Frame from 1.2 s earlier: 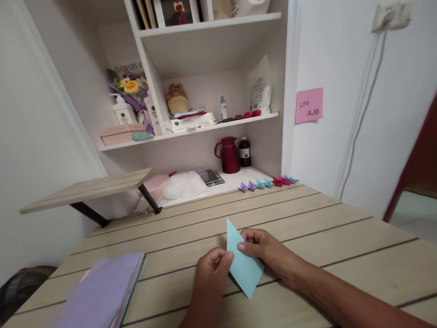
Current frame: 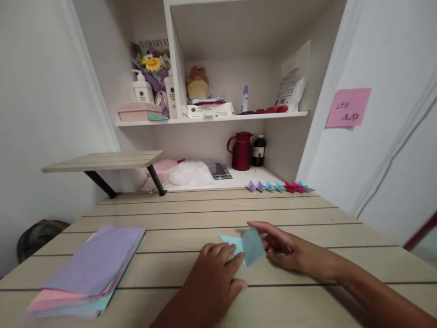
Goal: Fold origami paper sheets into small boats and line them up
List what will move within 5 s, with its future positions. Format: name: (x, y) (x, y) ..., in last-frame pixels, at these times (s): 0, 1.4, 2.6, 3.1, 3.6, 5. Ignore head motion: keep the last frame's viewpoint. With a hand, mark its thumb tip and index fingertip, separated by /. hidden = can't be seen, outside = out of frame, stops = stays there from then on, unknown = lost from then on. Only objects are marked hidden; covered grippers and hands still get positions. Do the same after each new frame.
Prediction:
light blue folded origami paper: (244, 247) (243, 253) (242, 259) (233, 239) (228, 235) (229, 245)
left hand: (247, 289)/(248, 260) (241, 277)/(250, 268) (238, 277)/(245, 272) (219, 242)/(212, 233) (221, 243)/(219, 247) (220, 239)/(216, 255)
right hand: (271, 263)/(249, 226) (264, 228)/(262, 222) (245, 262)/(246, 250) (233, 239)/(246, 240) (232, 241)/(238, 234) (243, 227)/(241, 240)

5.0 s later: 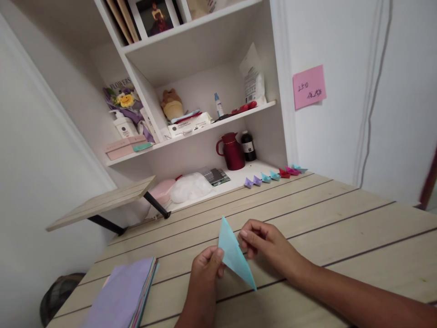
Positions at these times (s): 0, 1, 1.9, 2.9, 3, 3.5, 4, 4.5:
light blue folded origami paper: (234, 252) (244, 276) (242, 277) (240, 274) (240, 274) (241, 276) (235, 261) (233, 261)
left hand: (224, 248)/(225, 266) (231, 257)/(230, 279) (231, 256)/(234, 277) (230, 254)/(230, 277) (230, 255)/(229, 278) (231, 255)/(232, 274) (226, 250)/(234, 261) (222, 247)/(226, 259)
right hand: (240, 231)/(244, 243) (243, 240)/(235, 244) (243, 244)/(234, 241) (244, 242)/(242, 252) (245, 242)/(239, 250) (244, 245)/(235, 244) (243, 248)/(233, 249) (241, 274)/(230, 252)

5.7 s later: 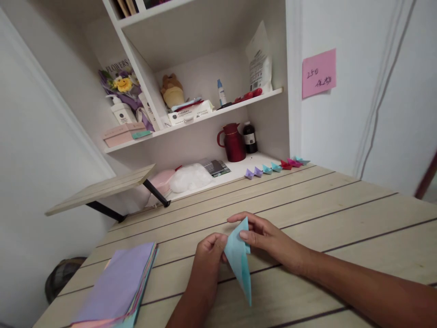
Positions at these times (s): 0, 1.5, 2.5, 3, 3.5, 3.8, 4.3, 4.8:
light blue folded origami paper: (240, 258) (230, 237) (236, 243) (236, 244) (236, 245) stops
left hand: (229, 236)/(232, 251) (221, 233)/(223, 240) (222, 236)/(225, 246) (223, 237)/(227, 244) (223, 237)/(225, 249) (223, 236)/(225, 248) (224, 237)/(226, 250) (224, 237)/(227, 247)
right hand: (240, 234)/(230, 222) (243, 222)/(242, 218) (246, 227)/(236, 223) (249, 226)/(237, 225) (249, 225)/(238, 223) (250, 224)/(238, 223) (250, 224)/(238, 222) (250, 224)/(237, 226)

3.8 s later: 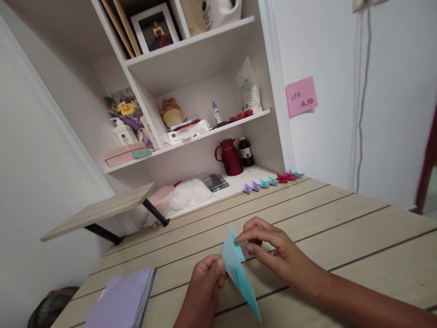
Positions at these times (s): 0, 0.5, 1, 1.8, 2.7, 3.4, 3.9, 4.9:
light blue folded origami paper: (237, 270) (238, 273) (238, 273) (239, 271) (248, 282) (240, 268) (240, 272) (241, 281)
left hand: (224, 259)/(226, 273) (224, 260)/(227, 275) (224, 260)/(229, 271) (225, 261)/(230, 267) (234, 269)/(233, 284) (226, 259)/(229, 269) (227, 260)/(228, 268) (228, 263)/(231, 272)
right hand: (249, 245)/(237, 245) (249, 246)/(237, 244) (249, 247)/(236, 249) (248, 250)/(235, 252) (245, 251)/(232, 243) (245, 267)/(232, 248) (243, 277)/(231, 254) (245, 267)/(233, 255)

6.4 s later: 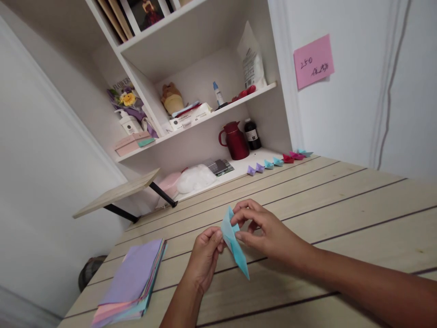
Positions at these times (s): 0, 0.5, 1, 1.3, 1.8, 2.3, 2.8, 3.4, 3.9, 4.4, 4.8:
light blue folded origami paper: (234, 242) (236, 242) (229, 234) (229, 235) (232, 233) (231, 232) (229, 232) (230, 233) (230, 233) (233, 235) (241, 243)
right hand: (240, 235)/(233, 230) (240, 237)/(233, 231) (240, 235)/(236, 238) (239, 236)/(236, 239) (246, 232)/(251, 240) (240, 229)/(239, 232) (239, 233)/(238, 224) (239, 235)/(236, 225) (240, 233)/(236, 223) (240, 231)/(232, 209) (237, 242)/(234, 228)

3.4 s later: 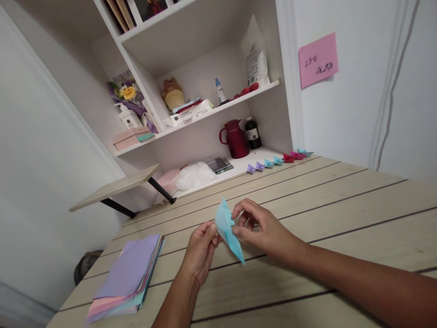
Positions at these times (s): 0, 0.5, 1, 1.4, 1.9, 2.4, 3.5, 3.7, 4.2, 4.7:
light blue folded origami paper: (228, 230) (229, 230) (231, 231) (239, 240) (249, 249) (253, 256) (253, 251) stops
left hand: (218, 225)/(221, 229) (217, 225)/(220, 230) (220, 226)/(222, 233) (226, 230)/(229, 232) (233, 241)/(234, 224) (231, 243)/(242, 243) (235, 248)/(246, 239) (236, 247)/(246, 239) (233, 250)/(245, 240) (238, 256)/(248, 243)
right hand: (238, 231)/(235, 221) (238, 229)/(235, 220) (238, 228)/(231, 206) (235, 238)/(233, 225) (250, 239)/(243, 231) (263, 247)/(247, 243) (269, 249)/(244, 242) (272, 263)/(264, 263) (252, 251)/(243, 248) (250, 236)/(247, 241)

